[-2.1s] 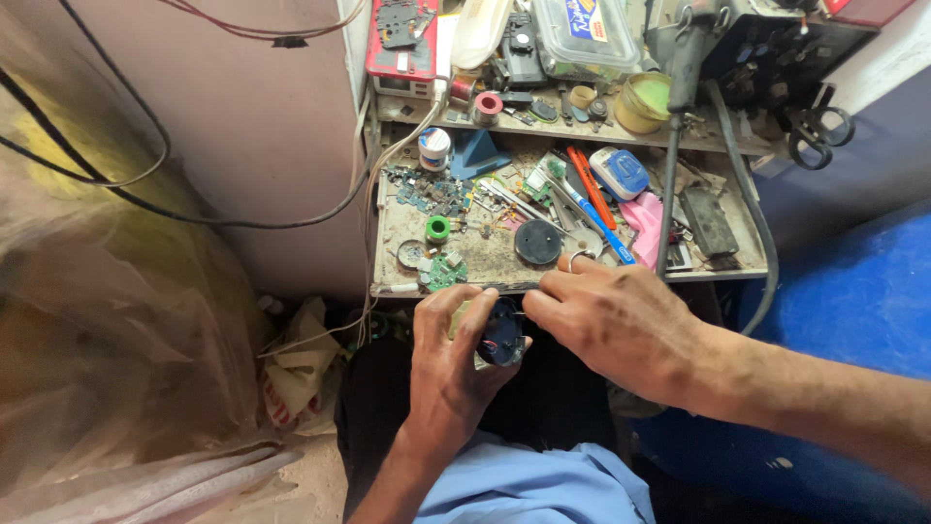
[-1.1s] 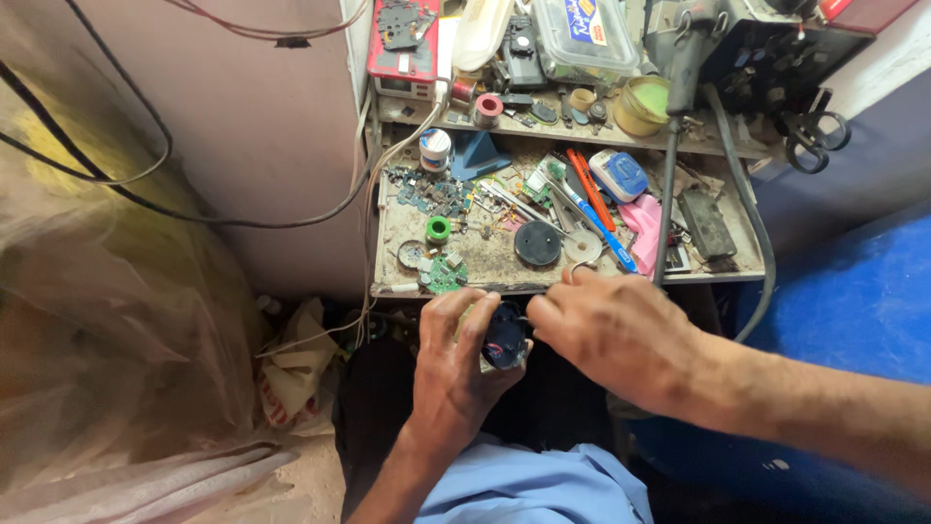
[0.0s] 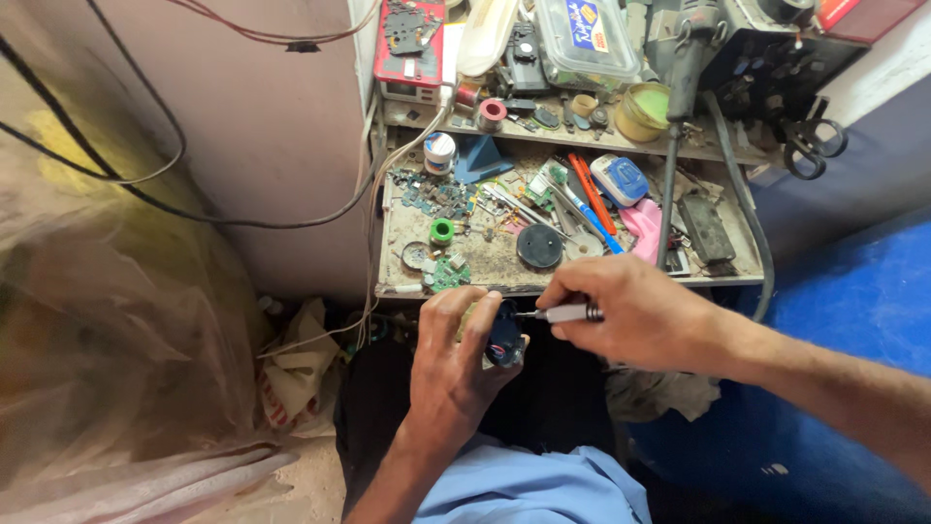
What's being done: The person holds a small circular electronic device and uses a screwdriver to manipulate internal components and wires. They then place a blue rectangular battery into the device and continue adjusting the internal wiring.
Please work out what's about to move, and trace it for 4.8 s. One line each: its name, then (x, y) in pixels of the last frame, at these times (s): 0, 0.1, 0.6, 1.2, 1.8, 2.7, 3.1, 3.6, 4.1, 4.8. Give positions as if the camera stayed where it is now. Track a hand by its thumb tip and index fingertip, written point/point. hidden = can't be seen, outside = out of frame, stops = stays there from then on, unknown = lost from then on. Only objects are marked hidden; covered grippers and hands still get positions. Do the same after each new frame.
round metallic device housing: (486, 336) (485, 337) (492, 328) (503, 318) (505, 308) (497, 303) (497, 300) (491, 276) stops
black round wired cover: (502, 335) (501, 334) (508, 326) (517, 312) (511, 291) (472, 287) (459, 281) (448, 265) (436, 253) (436, 255)
small gray screwdriver: (564, 313) (565, 303) (572, 305) (553, 282) (552, 249) (559, 284) (530, 307) (525, 288) (524, 276) (529, 277)
blue rectangular battery: hidden hidden hidden hidden hidden (503, 295) (498, 297) (490, 276) (488, 263) (491, 267)
left hand: (513, 357)/(497, 293) (513, 357)/(497, 293) (535, 349)/(497, 282) (547, 346)/(486, 258) (543, 340)/(478, 253) (496, 295)/(475, 250) (476, 285)/(474, 246) (462, 267)/(453, 250) (447, 255)/(435, 239) (445, 261)/(431, 243)
right hand: (559, 331)/(550, 307) (550, 328)/(541, 302) (563, 324)/(569, 295) (542, 294)/(542, 298) (534, 264)/(531, 269) (523, 304)/(526, 274) (483, 343)/(503, 268) (476, 313)/(503, 247) (482, 300)/(499, 234) (487, 309)/(500, 243)

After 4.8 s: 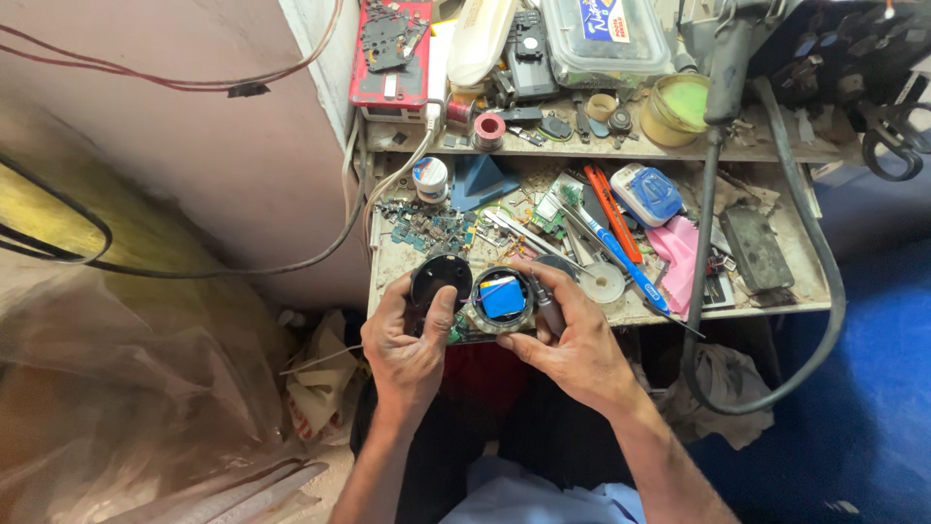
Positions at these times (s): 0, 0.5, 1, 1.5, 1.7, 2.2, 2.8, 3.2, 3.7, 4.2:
black round wired cover: (441, 284) (439, 283) (438, 297) (453, 299) (453, 299) hidden hidden hidden hidden hidden
small gray screwdriver: (547, 306) (571, 306) (584, 310) (547, 304) (544, 299) (564, 299) (569, 287) (564, 288) (559, 289) (538, 274)
left hand: (450, 292)/(435, 271) (454, 292)/(414, 252) (476, 309)/(446, 272) (500, 327)/(483, 294) (501, 327)/(483, 287) (502, 329)/(492, 282) (499, 311)/(489, 290) (495, 286)/(484, 277) (490, 293)/(483, 285) (495, 293)/(480, 281)
right hand: (500, 343)/(513, 267) (542, 305)/(540, 291) (569, 321)/(571, 286) (555, 319)/(549, 298) (554, 318)/(549, 298) (556, 312)/(547, 293) (555, 300)/(555, 282) (554, 305)/(549, 280) (554, 307)/(552, 287) (559, 301)/(548, 283)

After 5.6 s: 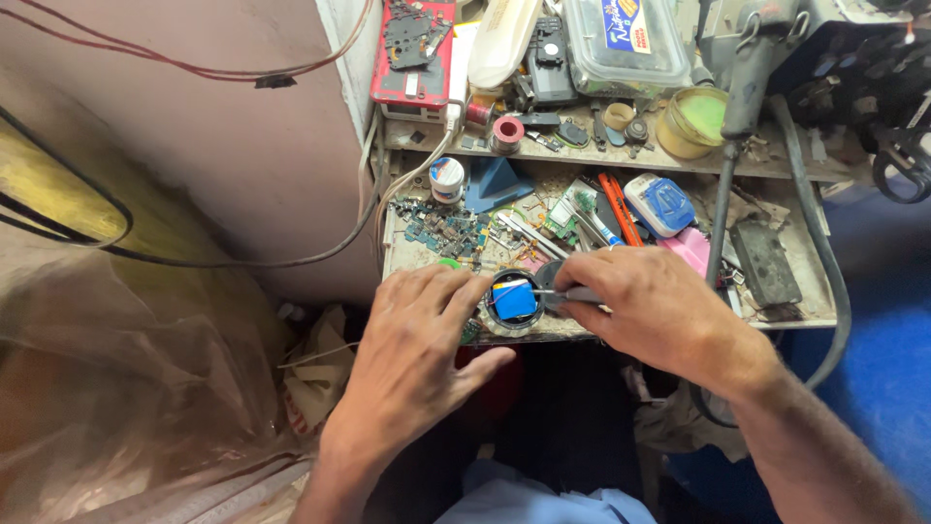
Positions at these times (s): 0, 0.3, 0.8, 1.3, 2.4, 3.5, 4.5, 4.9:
round metallic device housing: (514, 301) (514, 300) (522, 313) (519, 314) (518, 315) (514, 320) (516, 317) (510, 302)
small gray screwdriver: (577, 295) (575, 286) (558, 303) (591, 296) (575, 308) (547, 323) (563, 311) (552, 309)
blue rectangular battery: (514, 300) (515, 300) (523, 315) (520, 318) (518, 318) (512, 325) (515, 320) (511, 295)
left hand: (498, 352)/(484, 280) (525, 340)/(510, 247) (530, 354)/(507, 253) (521, 358)/(518, 288) (519, 353)/(506, 289) (515, 358)/(508, 299) (522, 355)/(504, 299) (518, 319)/(491, 285)
right hand: (561, 312)/(563, 288) (567, 303)/(565, 284) (573, 326)/(572, 311) (577, 317)/(564, 294) (562, 321)/(563, 299) (531, 341)/(535, 305) (541, 330)/(540, 292) (520, 344)/(539, 261)

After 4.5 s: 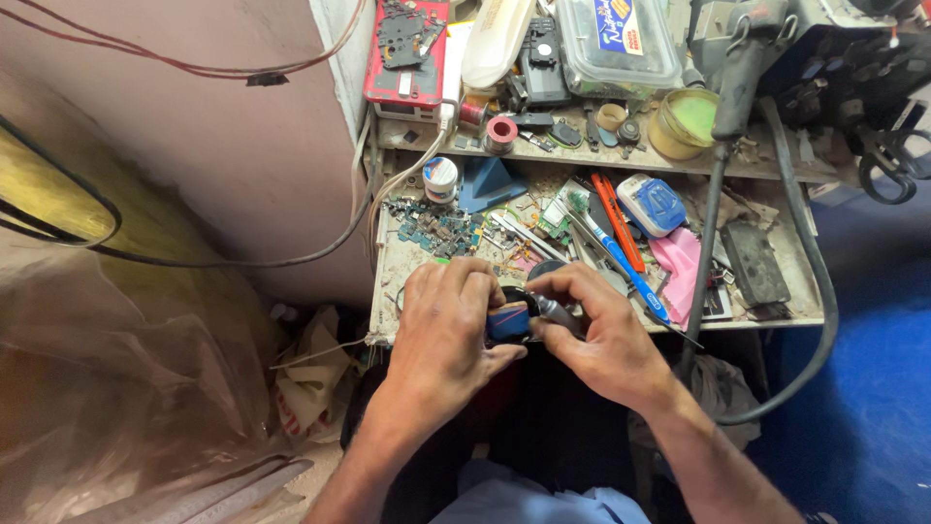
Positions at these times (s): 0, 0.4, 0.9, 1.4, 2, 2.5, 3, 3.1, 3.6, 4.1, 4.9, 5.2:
small gray screwdriver: (556, 311) (544, 309) (537, 308) (536, 310) (535, 311) (533, 309) (534, 311) (534, 312) (534, 317) stops
blue rectangular battery: (508, 320) (503, 295) (507, 300) (504, 304) (505, 302) (503, 303) (502, 303) (500, 305) stops
left hand: (515, 355)/(497, 299) (511, 320)/(483, 286) (511, 314)/(487, 286) (500, 297)/(482, 287) (509, 310)/(491, 285) (506, 299)/(494, 284) (499, 295)/(492, 280) (493, 294)/(493, 280) (478, 302)/(489, 282) (490, 333)/(488, 289) (492, 335)/(490, 285) (502, 328)/(487, 289)
right hand: (534, 330)/(533, 292) (512, 345)/(532, 261) (496, 342)/(511, 265) (508, 343)/(505, 268) (507, 342)/(502, 271) (505, 340)/(505, 269) (500, 343)/(498, 269) (501, 342)/(497, 268) (508, 348)/(498, 268) stops

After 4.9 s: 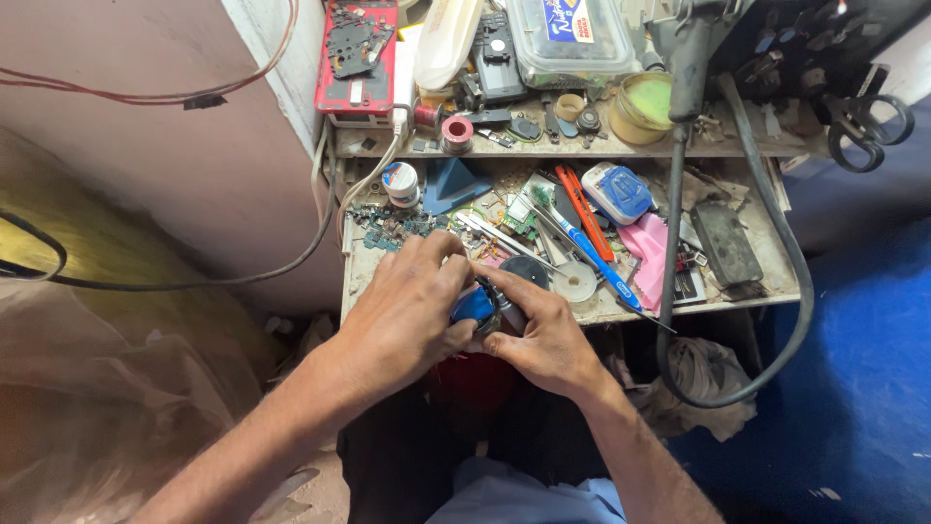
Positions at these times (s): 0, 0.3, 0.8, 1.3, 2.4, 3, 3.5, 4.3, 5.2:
round metallic device housing: (473, 310) (473, 312) (472, 312) (475, 314) (472, 327) (469, 333) (467, 335) (483, 327) (478, 324)
black round wired cover: hidden hidden hidden hidden hidden hidden (426, 356) (452, 376) (420, 368)
small gray screwdriver: (511, 313) (511, 315) (512, 315) (511, 318) (525, 360) (520, 368) (520, 367) (536, 351) (527, 346)
blue rectangular battery: (473, 306) (471, 308) (474, 310) (480, 317) (483, 357) (481, 366) (482, 368) (493, 344) (485, 336)
left hand: (470, 333)/(464, 283) (478, 326)/(461, 288) (476, 327)/(460, 305) (476, 334)/(472, 293) (477, 373)/(469, 352) (477, 384)/(464, 354) (476, 380)/(463, 357) (484, 385)/(444, 347) (452, 362)/(433, 327)
right hand: (489, 345)/(476, 264) (490, 345)/(475, 266) (492, 347)/(479, 270) (491, 347)/(479, 271) (480, 362)/(493, 317) (488, 364)/(491, 329) (485, 361)/(491, 329) (484, 365)/(511, 309) (472, 362)/(498, 295)

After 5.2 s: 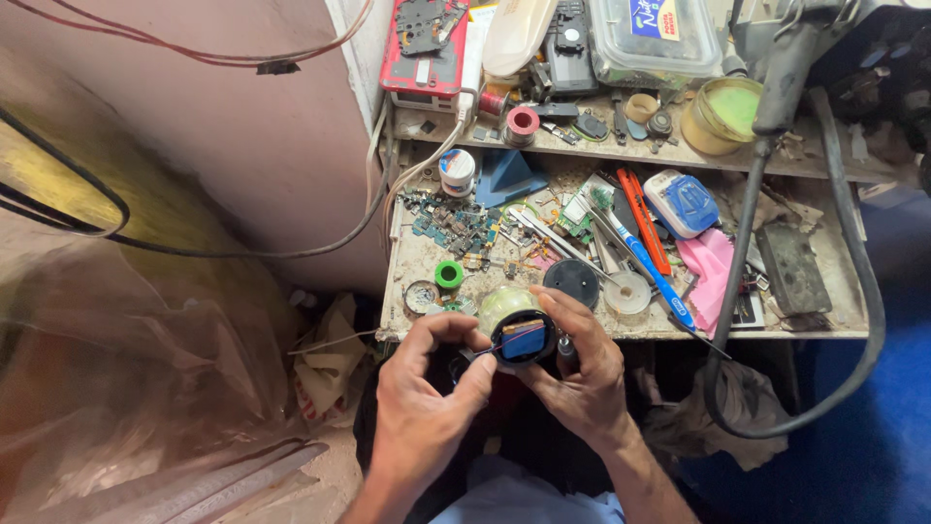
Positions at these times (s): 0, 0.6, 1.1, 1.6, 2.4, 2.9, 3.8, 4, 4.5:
round metallic device housing: (516, 325) (519, 316) (527, 301) stops
black round wired cover: (455, 364) (451, 332) (473, 328) hidden hidden (471, 320) hidden hidden hidden
small gray screwdriver: (566, 354) (565, 343) (576, 328) stops
blue rectangular battery: (522, 338) (521, 322) (529, 307) (531, 309) (531, 314) (526, 304) (531, 308) stops
left hand: (489, 362)/(472, 323) (486, 328)/(481, 305) (516, 336)/(520, 280) (529, 336)/(525, 293) (525, 334)/(520, 298) (514, 278)/(509, 255) (520, 329)/(529, 287) stops
right hand: (505, 362)/(543, 297) (511, 356)/(545, 281) (528, 345)/(557, 272) (525, 342)/(556, 277) stops

